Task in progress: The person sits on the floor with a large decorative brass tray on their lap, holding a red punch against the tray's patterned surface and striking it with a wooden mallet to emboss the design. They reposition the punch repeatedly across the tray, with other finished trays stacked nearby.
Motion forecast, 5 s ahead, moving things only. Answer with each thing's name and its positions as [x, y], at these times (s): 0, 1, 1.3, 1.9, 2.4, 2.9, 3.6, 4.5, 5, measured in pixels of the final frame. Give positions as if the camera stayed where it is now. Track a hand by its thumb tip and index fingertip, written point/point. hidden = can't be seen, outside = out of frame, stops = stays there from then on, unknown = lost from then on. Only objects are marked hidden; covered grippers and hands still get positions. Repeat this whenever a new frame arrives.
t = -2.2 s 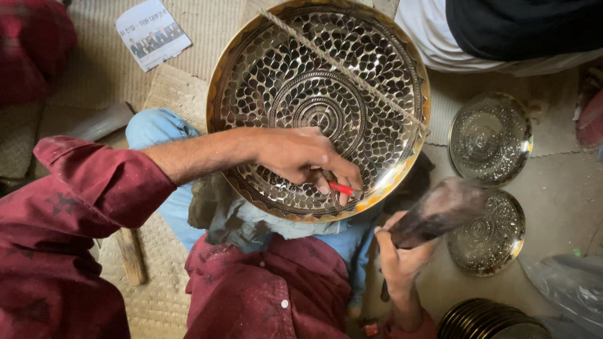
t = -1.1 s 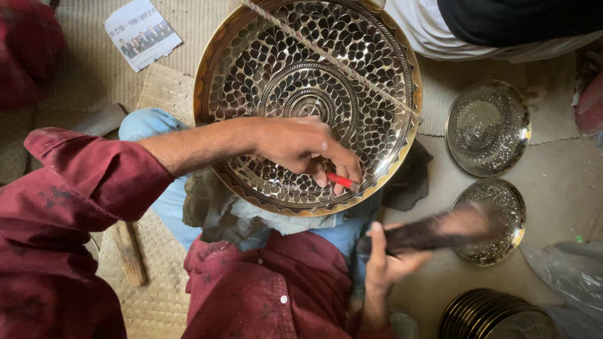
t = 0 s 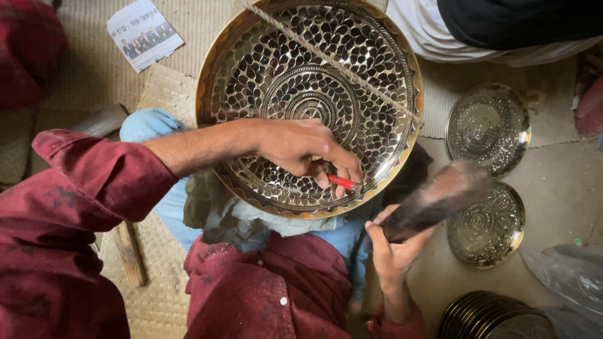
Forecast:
red metal punch: [342, 182] [342, 181] [342, 181] [346, 175] [345, 175] [335, 135] [345, 145] stops
dark wooden mallet: [433, 202] [414, 202] [406, 196] [486, 246] [446, 198] [415, 215] [455, 142] [385, 135] [415, 115]
left hand: [320, 173]/[361, 182] [317, 174]/[362, 182] [313, 176]/[361, 183] [318, 167]/[362, 170] [314, 168]/[361, 170] [333, 148]/[343, 125] [344, 152]/[352, 135] [346, 161]/[352, 139] [347, 161]/[354, 136]
right hand: [375, 220]/[397, 206] [379, 216]/[414, 198] [385, 216]/[411, 198] [401, 214]/[455, 212] [383, 212]/[422, 195] [358, 212]/[385, 201] [416, 187]/[464, 151] [428, 170]/[440, 127] [425, 170]/[429, 128]

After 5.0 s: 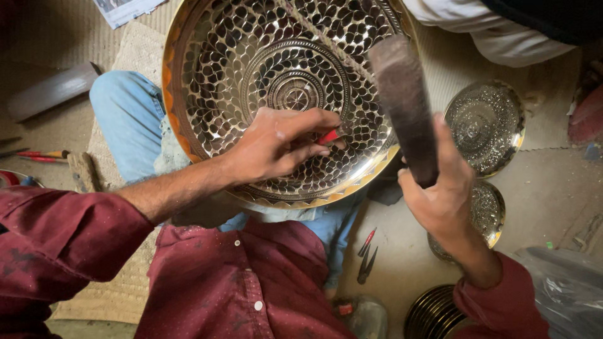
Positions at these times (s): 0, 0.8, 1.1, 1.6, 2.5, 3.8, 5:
dark wooden mallet: [406, 108] [433, 101] [370, 124] [422, 102] [397, 126] [421, 115] [414, 117]
right hand: [409, 168]/[419, 124] [406, 163]/[422, 116] [408, 161]/[424, 109] [406, 161]/[446, 104] [424, 154]/[450, 129] [394, 166]/[427, 118] [402, 166]/[427, 121]

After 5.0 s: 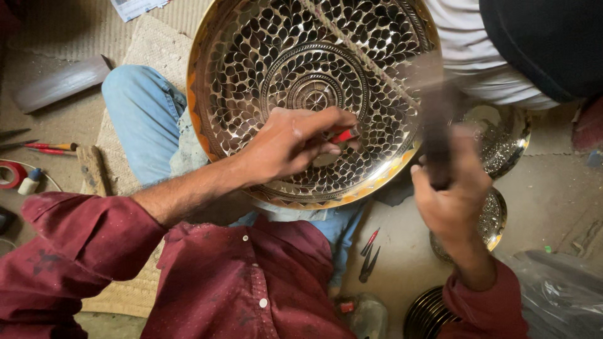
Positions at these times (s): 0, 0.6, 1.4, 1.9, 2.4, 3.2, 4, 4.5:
red metal punch: [343, 137] [331, 141] [335, 146] [336, 146] [336, 147] [332, 147] [335, 140] [310, 131]
dark wooden mallet: [432, 121] [399, 131] [383, 141] [439, 128] [377, 143] [378, 146] [380, 138] [413, 201]
left hand: [338, 145]/[351, 121] [327, 150]/[339, 130] [327, 156]/[344, 134] [329, 155]/[345, 134] [324, 157]/[346, 130] [320, 158]/[343, 131] [316, 146]/[343, 122] [309, 147]/[313, 116]
right hand: [417, 168]/[446, 126] [423, 163]/[445, 132] [406, 179]/[433, 140] [403, 179]/[428, 139] [404, 178]/[435, 137] [411, 180]/[431, 136] [404, 186]/[423, 141] [354, 204]/[402, 200]

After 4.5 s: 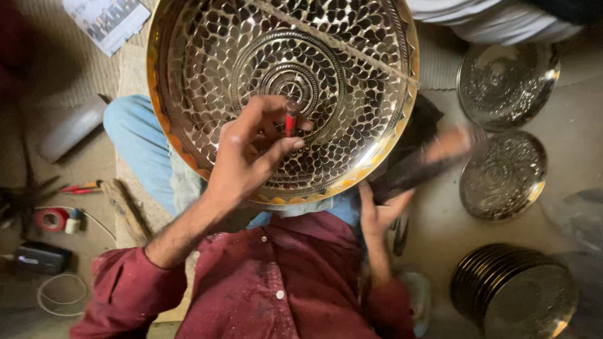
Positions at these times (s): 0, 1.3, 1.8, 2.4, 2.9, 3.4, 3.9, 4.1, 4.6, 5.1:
red metal punch: [291, 121] [307, 140] [305, 144] [306, 142] [307, 140] [303, 143] [303, 135] [274, 126] [277, 141] [280, 139]
dark wooden mallet: [426, 167] [414, 130] [351, 138] [352, 136] [404, 115] [354, 141] [400, 105] [367, 124] [346, 131] [407, 86]
left hand: [294, 138]/[290, 105] [302, 149]/[311, 130] [299, 148]/[313, 129] [293, 149]/[314, 129] [295, 148]/[313, 128] [295, 146]/[310, 129] [298, 142]/[305, 124] [287, 139]/[280, 117] [281, 150]/[275, 125] [282, 147]/[281, 127]
right hand: [365, 182]/[414, 168] [405, 162]/[428, 130] [401, 168]/[396, 126] [408, 162]/[384, 126] [404, 167]/[407, 120] [411, 165]/[400, 123] [404, 163]/[414, 111] [404, 164]/[399, 114] [400, 148]/[375, 118] [401, 141]/[407, 94]

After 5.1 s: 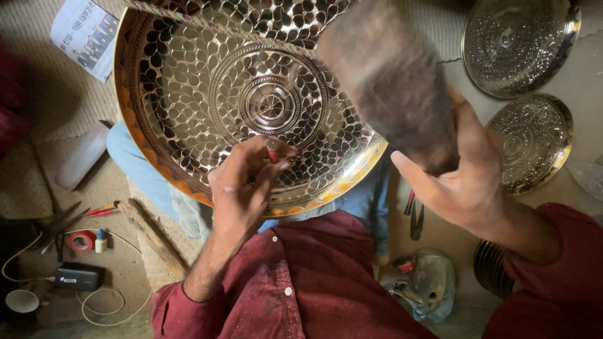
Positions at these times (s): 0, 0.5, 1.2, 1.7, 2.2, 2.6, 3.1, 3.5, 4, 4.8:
red metal punch: [273, 153] [275, 156] [276, 154] [275, 155] [268, 155] [272, 152] [247, 157] [270, 167] [267, 163] [270, 161]
dark wooden mallet: [396, 89] [328, 138] [334, 127] [342, 114] [335, 134] [339, 113] [443, 161] [443, 133] [341, 130] [334, 113]
left hand: [277, 161]/[272, 142] [277, 163]/[273, 145] [275, 164]/[274, 147] [275, 165]/[273, 145] [274, 161]/[270, 144] [271, 163]/[268, 143] [264, 163]/[239, 141] [283, 178]/[263, 153] [281, 175]/[262, 150] [280, 174]/[264, 146]
right hand: [398, 146]/[394, 104] [401, 145]/[368, 111] [395, 142]/[365, 114] [391, 147]/[371, 101] [402, 146]/[368, 118] [405, 143]/[366, 106] [377, 169]/[404, 151] [386, 177]/[412, 160] [393, 147]/[366, 111] [408, 144]/[352, 87]

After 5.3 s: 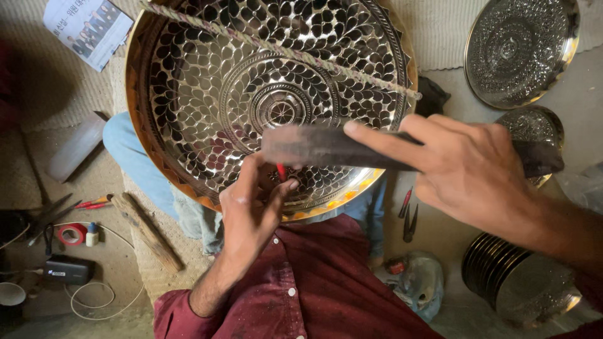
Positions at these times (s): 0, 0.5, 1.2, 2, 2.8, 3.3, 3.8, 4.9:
dark wooden mallet: [367, 149] [351, 121] [364, 148] [364, 149] [350, 139] [352, 129] [347, 142] [350, 137]
right hand: [430, 151]/[358, 126] [413, 156]/[373, 104] [419, 149]/[356, 124] [430, 151]/[366, 130] [411, 159]/[370, 124] [403, 168]/[376, 119] [412, 162]/[370, 126] [419, 161]/[373, 124]

